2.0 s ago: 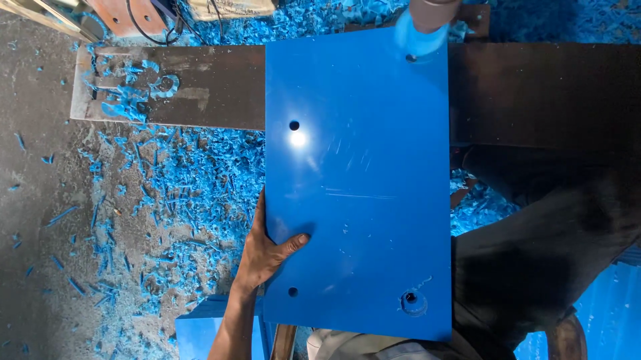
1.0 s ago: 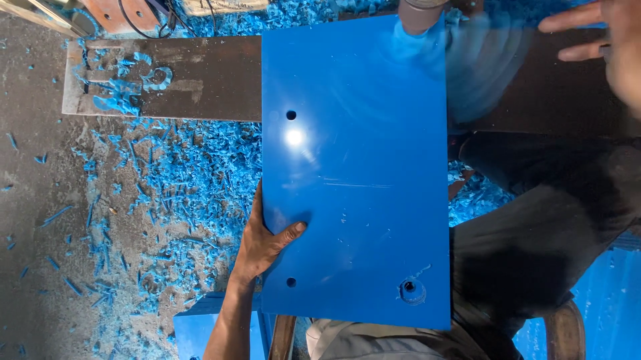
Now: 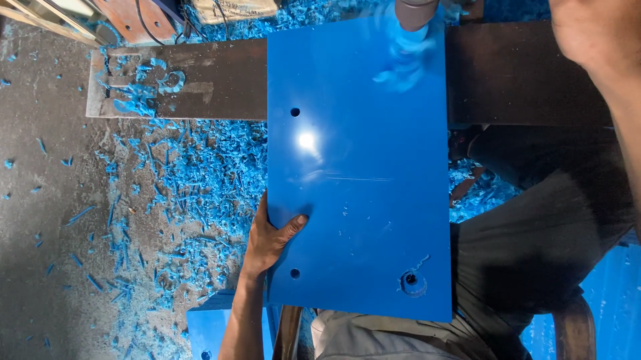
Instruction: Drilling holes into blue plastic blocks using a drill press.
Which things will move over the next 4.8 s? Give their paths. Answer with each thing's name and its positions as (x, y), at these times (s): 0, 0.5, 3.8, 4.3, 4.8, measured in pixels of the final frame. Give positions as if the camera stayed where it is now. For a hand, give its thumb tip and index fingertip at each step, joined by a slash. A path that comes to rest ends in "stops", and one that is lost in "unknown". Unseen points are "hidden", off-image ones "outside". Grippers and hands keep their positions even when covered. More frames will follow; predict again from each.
left hand: (306, 221)/(275, 185) (303, 220)/(275, 186) (303, 246)/(294, 230) stops

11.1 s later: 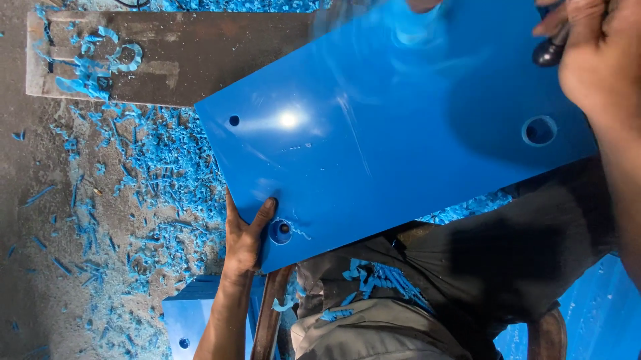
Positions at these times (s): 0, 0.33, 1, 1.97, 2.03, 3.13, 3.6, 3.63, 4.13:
blue plastic block with holes: (386, 122) (382, 128) (379, 137) (386, 148) (386, 150) (359, 151) (352, 153) (352, 152) (357, 150)
left hand: (273, 205)/(244, 176) (272, 211)/(243, 181) (265, 212)/(235, 182) (268, 212)/(240, 180) (268, 212)/(240, 180) (248, 193)/(224, 161) (241, 187)/(220, 155) (240, 186)/(220, 155) (251, 187)/(215, 161)

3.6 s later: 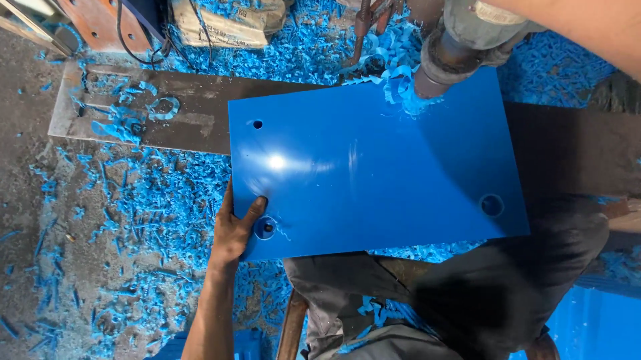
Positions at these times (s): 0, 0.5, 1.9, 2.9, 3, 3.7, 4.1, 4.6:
blue plastic block with holes: (373, 166) (382, 160) (457, 161) stops
long blue plastic shaving: hidden hidden (414, 197) (422, 195) (444, 309) hidden hidden hidden
curled blue plastic shaving: hidden hidden hidden (386, 139) (386, 139) (337, 92) (428, 302) hidden
left hand: (262, 200)/(239, 173) (274, 200)/(239, 176) (420, 277)/(411, 280) (444, 246)/(433, 237) (424, 317)/(413, 312) (397, 100)/(393, 84) (426, 323)/(434, 312) (392, 104)/(395, 63)

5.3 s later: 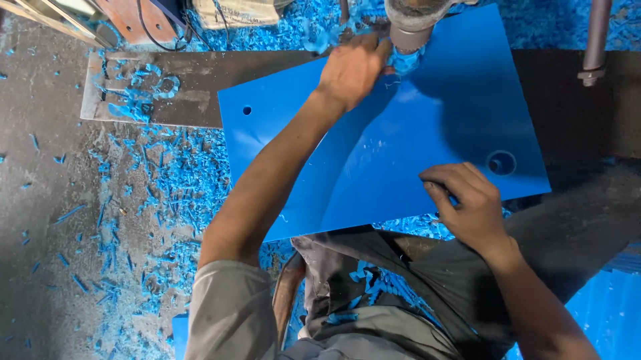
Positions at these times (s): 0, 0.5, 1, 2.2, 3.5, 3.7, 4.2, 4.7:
clump of blue plastic shavings: (325, 36) (160, 208) hidden hidden hidden hidden hidden hidden
curved blue plastic shaving: hidden hidden hidden hidden (402, 280) (390, 271) stops
left hand: (392, 73)/(385, 44) (219, 204)/(206, 211) (305, 155)/(299, 134) (404, 103)/(396, 92) (408, 64)/(389, 63) (404, 66)/(391, 65) (399, 67)/(389, 65) (405, 63)/(396, 61)
right hand: (429, 182)/(427, 175) (424, 84)/(430, 56) (429, 174)/(425, 167) (447, 145)/(445, 138) (441, 292)/(438, 273) (450, 211)/(444, 195) (444, 111)/(448, 105) (444, 109)/(449, 106)

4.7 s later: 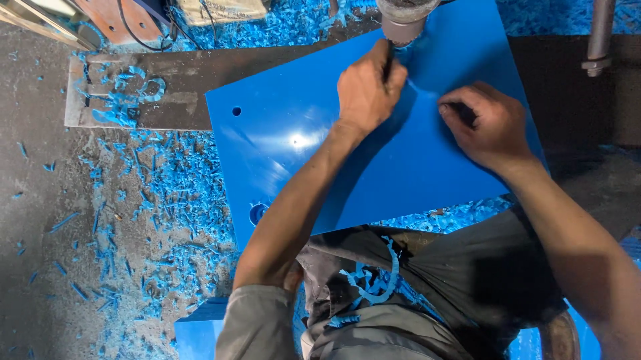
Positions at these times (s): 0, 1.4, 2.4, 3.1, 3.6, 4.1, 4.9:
long blue plastic shaving: hidden hidden hidden (412, 123) (437, 161) (468, 264) hidden
left hand: (400, 63)/(390, 60) (415, 86)/(424, 71) (384, 73)/(361, 52) (421, 180)/(402, 187) (447, 298)/(432, 288) (414, 122)/(401, 116) (389, 304)/(420, 290)
right hand: (441, 110)/(446, 106) (440, 106)/(445, 100) (426, 289)/(436, 282) (442, 66)/(435, 77) (435, 197)/(434, 199) (510, 294)/(502, 255) (439, 105)/(445, 88)

